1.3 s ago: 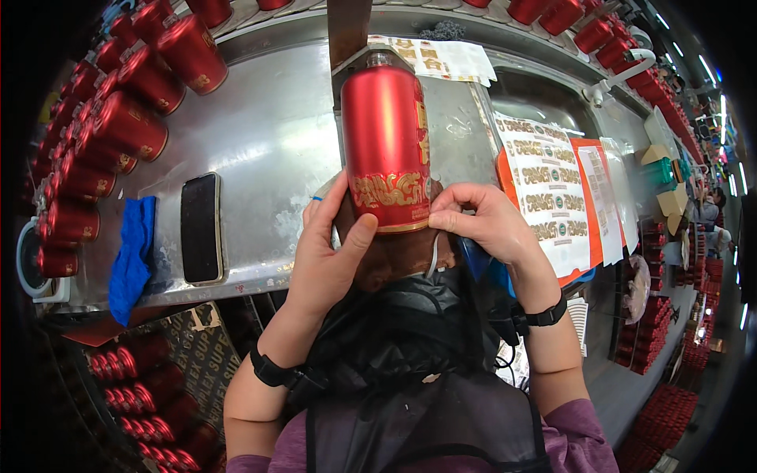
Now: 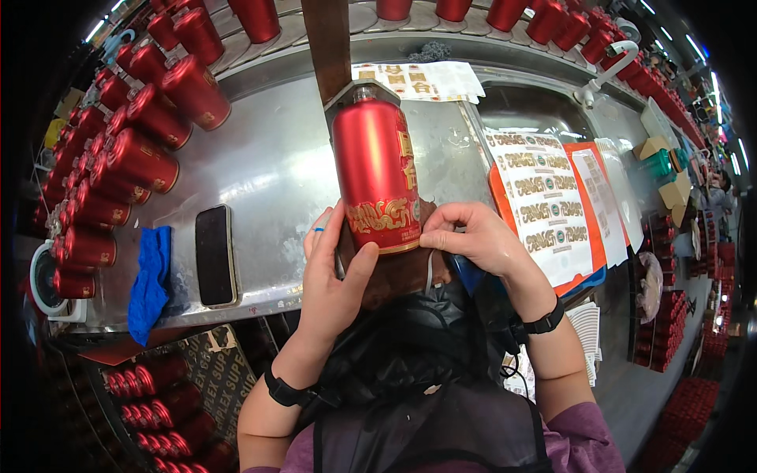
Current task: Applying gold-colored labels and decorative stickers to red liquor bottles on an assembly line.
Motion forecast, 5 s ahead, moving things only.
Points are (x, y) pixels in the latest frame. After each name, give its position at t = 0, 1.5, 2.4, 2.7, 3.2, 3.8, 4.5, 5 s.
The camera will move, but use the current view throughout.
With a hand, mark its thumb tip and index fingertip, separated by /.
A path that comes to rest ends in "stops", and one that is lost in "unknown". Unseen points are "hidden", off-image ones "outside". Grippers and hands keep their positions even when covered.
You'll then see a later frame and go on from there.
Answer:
left hand: (374, 250)/(342, 202) (378, 277)/(383, 255) (382, 278)/(398, 264) (396, 257)/(412, 208) (380, 254)/(355, 190) (382, 256)/(347, 194) (380, 265)/(392, 247) (378, 263)/(392, 244)
right hand: (421, 239)/(426, 243) (428, 237)/(432, 239) (420, 240)/(425, 244) (422, 239)/(426, 242) (424, 249)/(429, 246) (415, 247)/(427, 246) (428, 263)/(427, 255) (434, 258)/(436, 251)

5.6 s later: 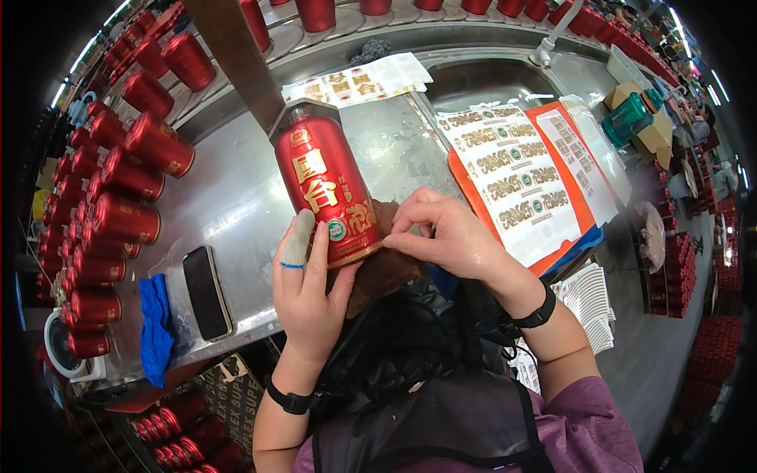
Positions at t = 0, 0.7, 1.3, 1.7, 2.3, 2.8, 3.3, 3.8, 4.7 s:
left hand: (351, 263)/(326, 221) (347, 289)/(339, 268) (355, 264)/(337, 220) (345, 262)/(312, 216) (351, 290)/(359, 267) (358, 258)/(324, 206) (354, 263)/(307, 214) (349, 268)/(300, 221) (347, 253)/(290, 209)
right hand: (391, 243)/(396, 237) (377, 250)/(387, 244) (385, 250)/(390, 244) (384, 248)/(391, 242) (376, 252)/(387, 244) (390, 247)/(395, 242) (381, 251)/(390, 245) stops

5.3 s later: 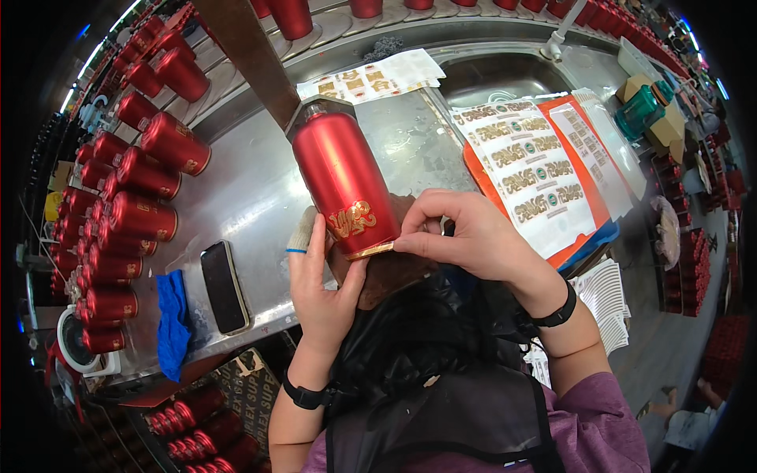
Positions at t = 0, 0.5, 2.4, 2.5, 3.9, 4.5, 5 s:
left hand: (361, 256)/(320, 211) (360, 256)/(320, 212) (362, 269)/(341, 234) (365, 274)/(352, 244) (365, 254)/(326, 209) (382, 279)/(392, 260) (365, 253)/(341, 206)

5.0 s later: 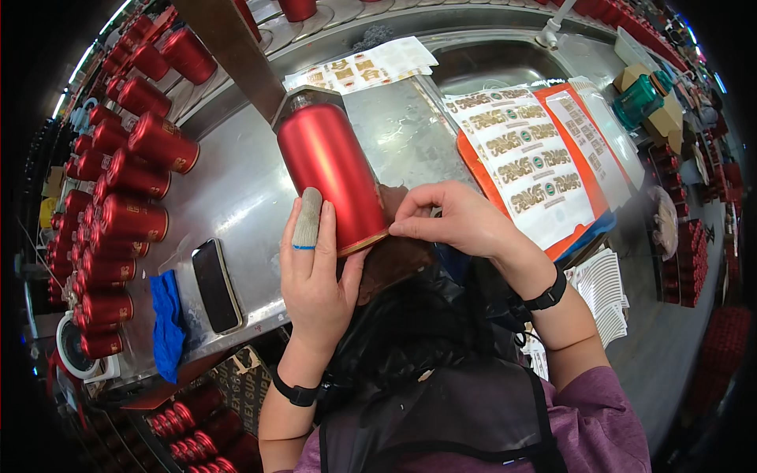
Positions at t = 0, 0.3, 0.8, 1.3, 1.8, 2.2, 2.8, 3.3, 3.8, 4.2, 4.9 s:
dark blue squeegee: (452, 258) (452, 258) (452, 258) (452, 258) (452, 258) (452, 258) (452, 258) (452, 258) (452, 258) (439, 235) (418, 252)
left hand: (356, 247)/(329, 200) (354, 248)/(321, 202) (351, 248)/(314, 205) (344, 253)/(306, 213) (356, 283)/(355, 259) (361, 276)/(365, 246) (356, 279)/(356, 249) (361, 270)/(360, 238) (355, 281)/(362, 257) (344, 281)/(347, 255) (348, 278)/(353, 250)
right hand: (396, 231)/(400, 232) (388, 231)/(396, 230) (385, 230)/(398, 230) (400, 213)/(402, 214) (388, 224)/(381, 203) (383, 230)/(379, 204) (382, 232)/(379, 205) (381, 232)/(380, 206) (382, 232)/(378, 208) (421, 202)/(403, 195) (406, 256)/(404, 226)

